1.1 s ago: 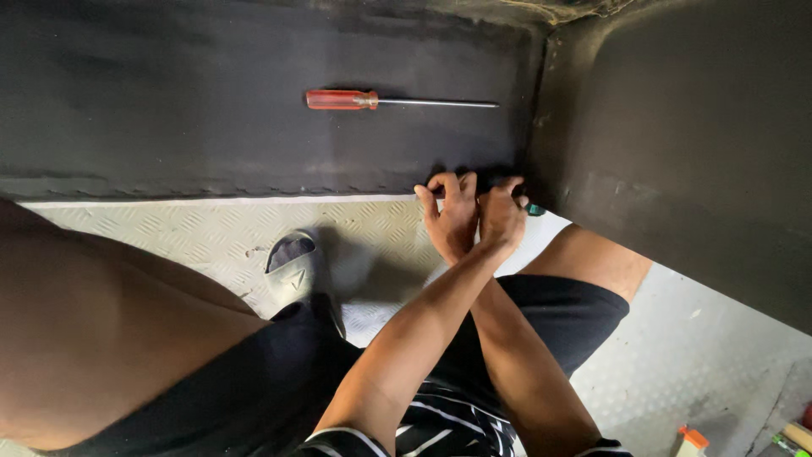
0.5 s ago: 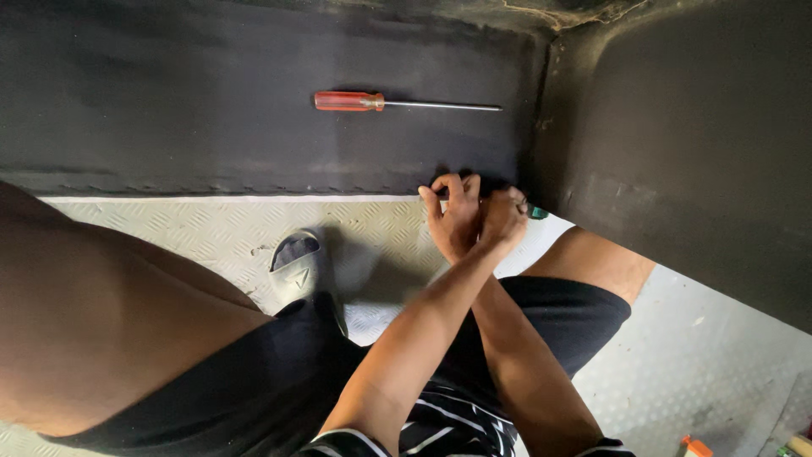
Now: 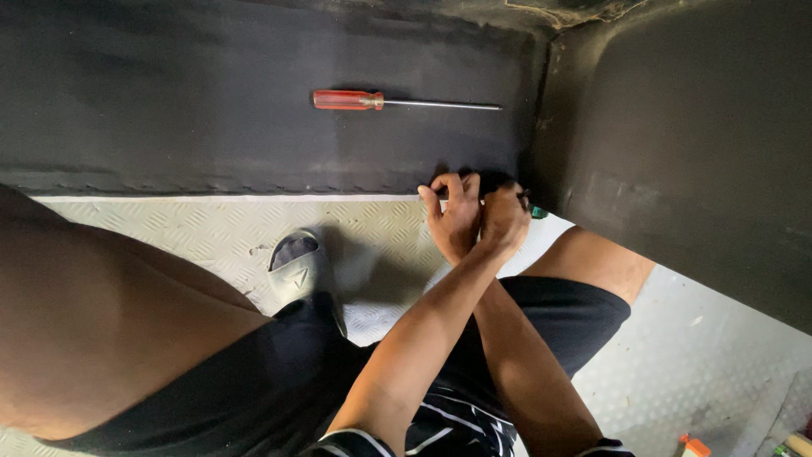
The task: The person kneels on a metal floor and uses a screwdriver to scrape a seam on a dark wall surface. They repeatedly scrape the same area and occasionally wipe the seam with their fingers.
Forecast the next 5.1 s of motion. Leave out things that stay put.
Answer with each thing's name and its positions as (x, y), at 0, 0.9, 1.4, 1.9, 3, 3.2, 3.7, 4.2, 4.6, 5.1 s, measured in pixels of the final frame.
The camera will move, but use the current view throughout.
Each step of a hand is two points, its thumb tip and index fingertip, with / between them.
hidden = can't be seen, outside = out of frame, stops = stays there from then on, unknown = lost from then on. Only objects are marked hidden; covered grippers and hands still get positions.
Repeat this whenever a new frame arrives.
red-handled screwdriver: (400, 102) (400, 102) (400, 102) (400, 102) (346, 119) (386, 136) (400, 138) (405, 139) (407, 136) (411, 130)
small metal bolt: hidden (465, 139) (118, 83) outside hidden hidden hidden hidden hidden hidden
left hand: (521, 195)/(526, 204) (474, 136)/(479, 133) (133, 16)/(133, 7) outside (304, 135)/(305, 118) (346, 148)/(351, 134) (366, 155)/(367, 133) (370, 154)/(369, 134) (371, 153)/(371, 132) (373, 145)/(375, 125)
right hand: (420, 189)/(437, 187) (419, 183)/(437, 167) (418, 194)/(431, 190) (407, 203)/(419, 199) (360, 197)/(377, 188) (369, 192)/(384, 187) (428, 142)/(414, 153) (432, 140)/(417, 158) stops

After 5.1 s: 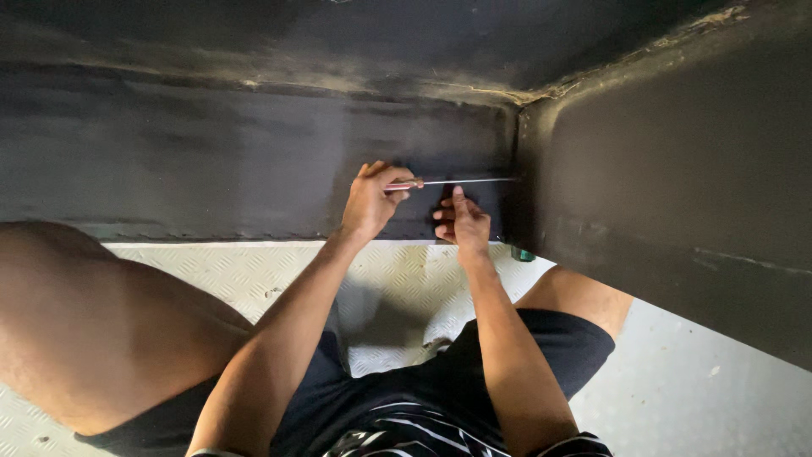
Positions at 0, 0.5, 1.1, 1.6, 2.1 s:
red-handled screwdriver: (436, 183) (436, 185) (460, 172) (444, 162) (445, 162)
left hand: (408, 194)/(410, 180) (417, 187)/(412, 173) (398, 144)/(411, 143) (385, 96)/(418, 128) (399, 92)/(423, 131)
right hand: (458, 190)/(444, 206) (461, 194)/(452, 207) (398, 193)/(401, 162) (380, 164)/(385, 148) (376, 156)/(381, 145)

